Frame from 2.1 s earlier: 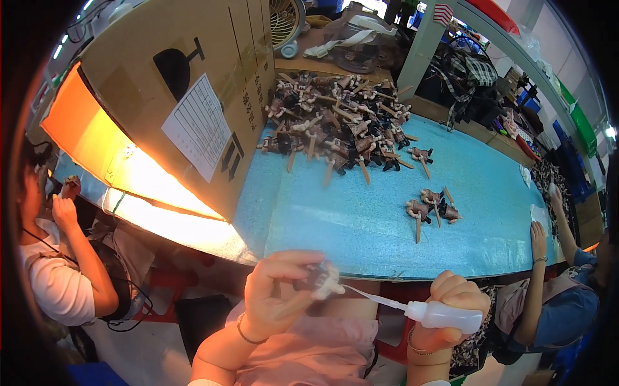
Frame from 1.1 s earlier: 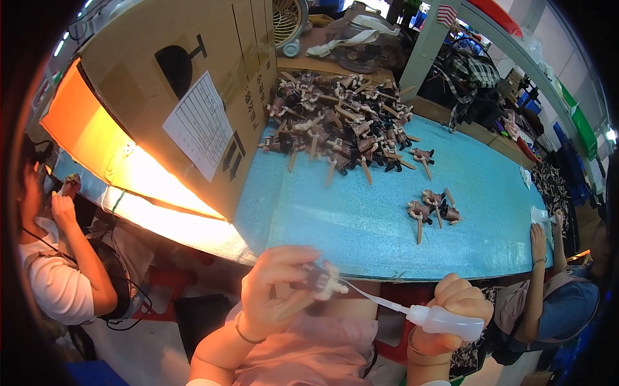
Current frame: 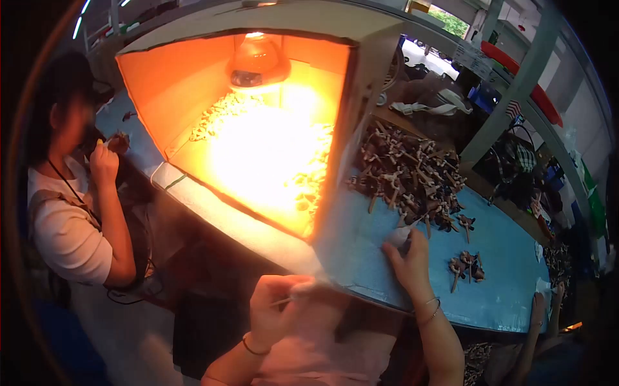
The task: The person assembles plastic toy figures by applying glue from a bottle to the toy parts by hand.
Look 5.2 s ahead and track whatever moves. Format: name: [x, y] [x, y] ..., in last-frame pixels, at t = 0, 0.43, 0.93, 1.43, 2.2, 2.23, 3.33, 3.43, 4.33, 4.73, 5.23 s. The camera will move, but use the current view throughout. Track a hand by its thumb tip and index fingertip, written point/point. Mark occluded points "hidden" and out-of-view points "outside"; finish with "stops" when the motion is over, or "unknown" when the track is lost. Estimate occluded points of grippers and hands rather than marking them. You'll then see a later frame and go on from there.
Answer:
brown toy figure with sword: [300, 289] [226, 275] [235, 277] [299, 287] [388, 307] [389, 307] [383, 289] [386, 287] [426, 310] [422, 313] [426, 334]
small beige plastic part: hidden hidden hidden [326, 269] [379, 299] [379, 299] [373, 278] [377, 277] [408, 297] hidden hidden
left hand: [305, 297]/[295, 284] [236, 284]/[222, 273] [244, 284]/[234, 273] [296, 299]/[295, 278] [366, 321]/[368, 303] [365, 321]/[368, 304] [370, 300]/[364, 285] [374, 301]/[368, 285] [402, 310]/[402, 290] [413, 345]/[405, 291] [390, 371]/[406, 323]
right hand: [389, 248]/[403, 233] [280, 227]/[283, 214] [283, 218]/[287, 213] [331, 267]/[329, 259] [385, 308]/[389, 298] [386, 309]/[390, 299] [374, 308]/[388, 284] [373, 304]/[391, 279] [396, 340]/[412, 292] [385, 332]/[409, 296] [388, 352]/[420, 325]

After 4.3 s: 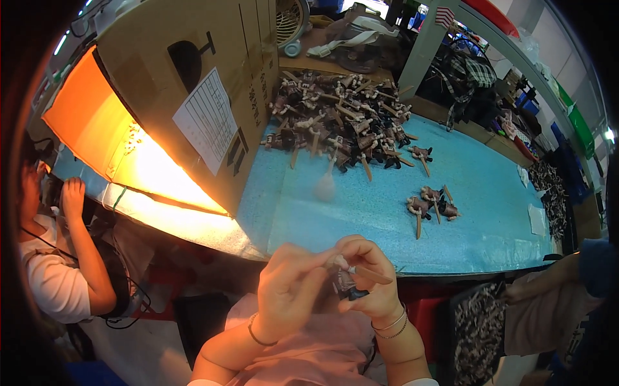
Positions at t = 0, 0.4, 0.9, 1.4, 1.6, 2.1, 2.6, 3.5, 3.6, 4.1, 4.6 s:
brown toy figure with sword: [343, 280] [339, 284] [338, 317] [341, 281] [365, 246] [413, 212] [413, 207] [399, 220] stops
brown toy figure with sword: hidden hidden hidden hidden hidden hidden hidden [337, 221] [335, 231] [297, 234] [277, 241]
left hand: [330, 279]/[327, 254] [358, 319]/[330, 254] [332, 354]/[330, 296] [339, 318]/[339, 260] [334, 267]/[336, 231] [375, 145]/[372, 132] [405, 161]/[412, 145] [340, 228]/[341, 211] [336, 241]/[340, 218] [294, 245]/[296, 225] [275, 249]/[266, 236]
right hand: [336, 315]/[343, 254] [323, 306]/[343, 259] [330, 330]/[348, 299] [334, 298]/[349, 258] [362, 260]/[371, 226] [403, 224]/[421, 194] [407, 223]/[420, 201] [331, 340]/[324, 328] [329, 337]/[321, 324] [384, 222]/[387, 197] [323, 199]/[333, 180]

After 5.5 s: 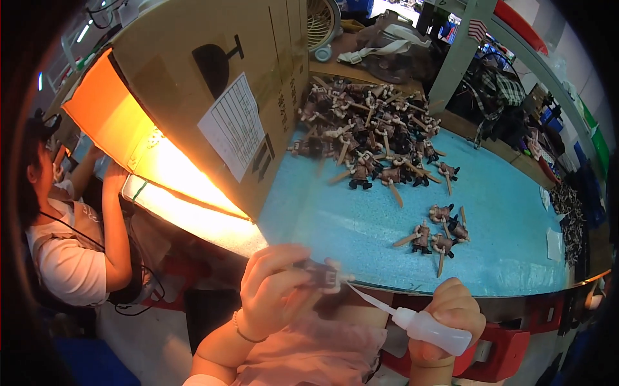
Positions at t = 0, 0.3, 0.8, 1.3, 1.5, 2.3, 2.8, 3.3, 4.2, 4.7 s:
translucent glue bottle: [434, 331] [433, 328] [434, 335] [437, 336] [440, 337] [441, 330] [444, 337] [438, 329] [359, 193] hidden
brown toy figure with sword: [322, 275] [322, 274] [320, 275] [320, 278] [320, 278] [318, 282] [319, 284] [321, 283] [253, 270] [170, 268]
left hand: [313, 281]/[303, 275] [314, 280]/[301, 274] [315, 282]/[302, 271] [312, 283]/[300, 273] [308, 284]/[299, 272] [320, 296]/[299, 276] [322, 298]/[302, 278] [318, 298]/[301, 277] [267, 284]/[251, 270] [178, 277]/[165, 267]
right hand: [418, 370]/[440, 318] [411, 373]/[435, 317] [421, 371]/[443, 319] [422, 373]/[445, 320] [428, 373]/[448, 320] [435, 368]/[450, 314] [437, 369]/[453, 316] [428, 366]/[447, 313] [351, 201]/[362, 189] [214, 200]/[213, 192]

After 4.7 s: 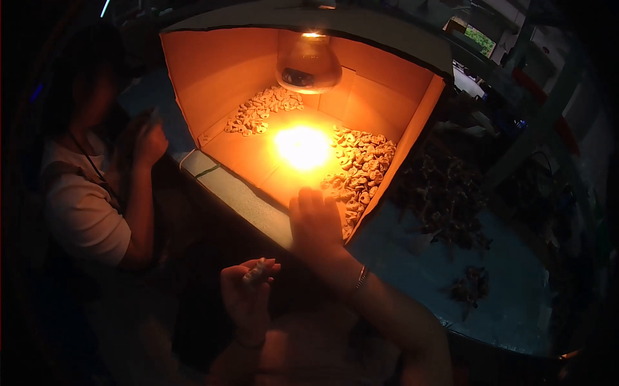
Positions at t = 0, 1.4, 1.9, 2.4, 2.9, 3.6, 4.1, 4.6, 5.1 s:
brown toy figure with sword: [257, 272] [412, 317] [419, 312] [418, 306] [424, 301] [444, 318] [446, 311] [445, 310] [444, 298]
small beige plastic part: hidden [401, 307] [413, 304] [409, 298] [414, 293] [435, 304] hidden hidden hidden
left hand: [267, 284]/[249, 270] [395, 325]/[398, 309] [391, 324]/[392, 309] [391, 314]/[395, 303] [406, 320]/[407, 303] [435, 333]/[432, 300] [431, 342]/[438, 294] [423, 334]/[434, 296] [458, 283]/[479, 262]
right hand: [302, 215]/[303, 207] [405, 314]/[414, 303] [423, 311]/[431, 298] [418, 311]/[427, 303] [400, 318]/[431, 293] [418, 348]/[435, 303] [434, 330]/[431, 297] [439, 328]/[430, 294] [424, 303]/[443, 281]

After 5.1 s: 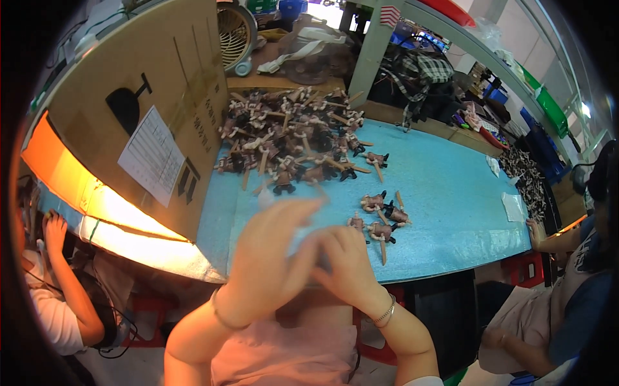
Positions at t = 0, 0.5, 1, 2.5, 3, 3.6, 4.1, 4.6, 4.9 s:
translucent glue bottle: [266, 198] [266, 198] [266, 198] [382, 301] [370, 315] [363, 317] [373, 322] [370, 321] [376, 318]
brown toy figure with sword: [322, 257] [352, 240] [377, 226] [358, 223] stops
brown toy figure with sword: [376, 159] [380, 159] [385, 159] [258, 276] [266, 283] stops
left hand: [312, 238]/[325, 202] [389, 170]/[382, 161] [372, 155]/[372, 147] [259, 282]/[237, 276] [260, 287]/[245, 284] [257, 287]/[242, 286] [255, 288]/[242, 285] [261, 289]/[243, 281] [259, 292]/[243, 281]
right hand: [314, 266]/[318, 235] [334, 247]/[342, 213] [365, 239]/[376, 212] [379, 335]/[393, 285] [361, 353]/[384, 303] [349, 358]/[375, 307] [365, 356]/[385, 306] [368, 355]/[386, 306] [375, 350]/[391, 303]

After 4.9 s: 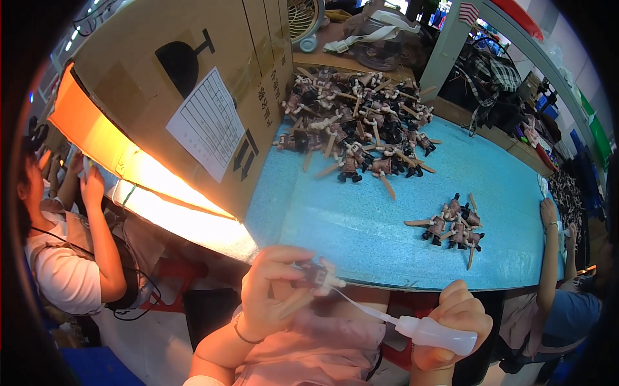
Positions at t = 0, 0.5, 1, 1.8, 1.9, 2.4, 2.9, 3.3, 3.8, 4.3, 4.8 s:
translucent glue bottle: [438, 335] [437, 332] [438, 327] [448, 289] [431, 251] [413, 209] hidden hidden hidden [399, 212] [399, 212]
brown toy figure with sword: [316, 276] [317, 280] [317, 281] [309, 277] [303, 275] [255, 280] [173, 274] [163, 279] [187, 275] [283, 288] [301, 294]
small beige plastic part: hidden hidden hidden hidden hidden hidden hidden hidden [195, 236] [284, 276] [302, 283]
left hand: [309, 284]/[297, 272] [322, 295]/[297, 274] [321, 296]/[298, 276] [314, 291]/[290, 273] [309, 289]/[285, 272] [269, 292]/[249, 277] [185, 285]/[169, 276] [172, 288]/[159, 279] [193, 284]/[180, 273] [275, 303]/[272, 282] [293, 308]/[285, 295]
right hand: [431, 367]/[448, 318] [434, 367]/[450, 315] [437, 361]/[449, 312] [447, 303]/[448, 277] [432, 259]/[434, 247] [401, 216]/[414, 202] [221, 246]/[208, 231] [218, 161]/[225, 157] [192, 232]/[192, 227] [300, 275]/[292, 260] [322, 290]/[312, 281]

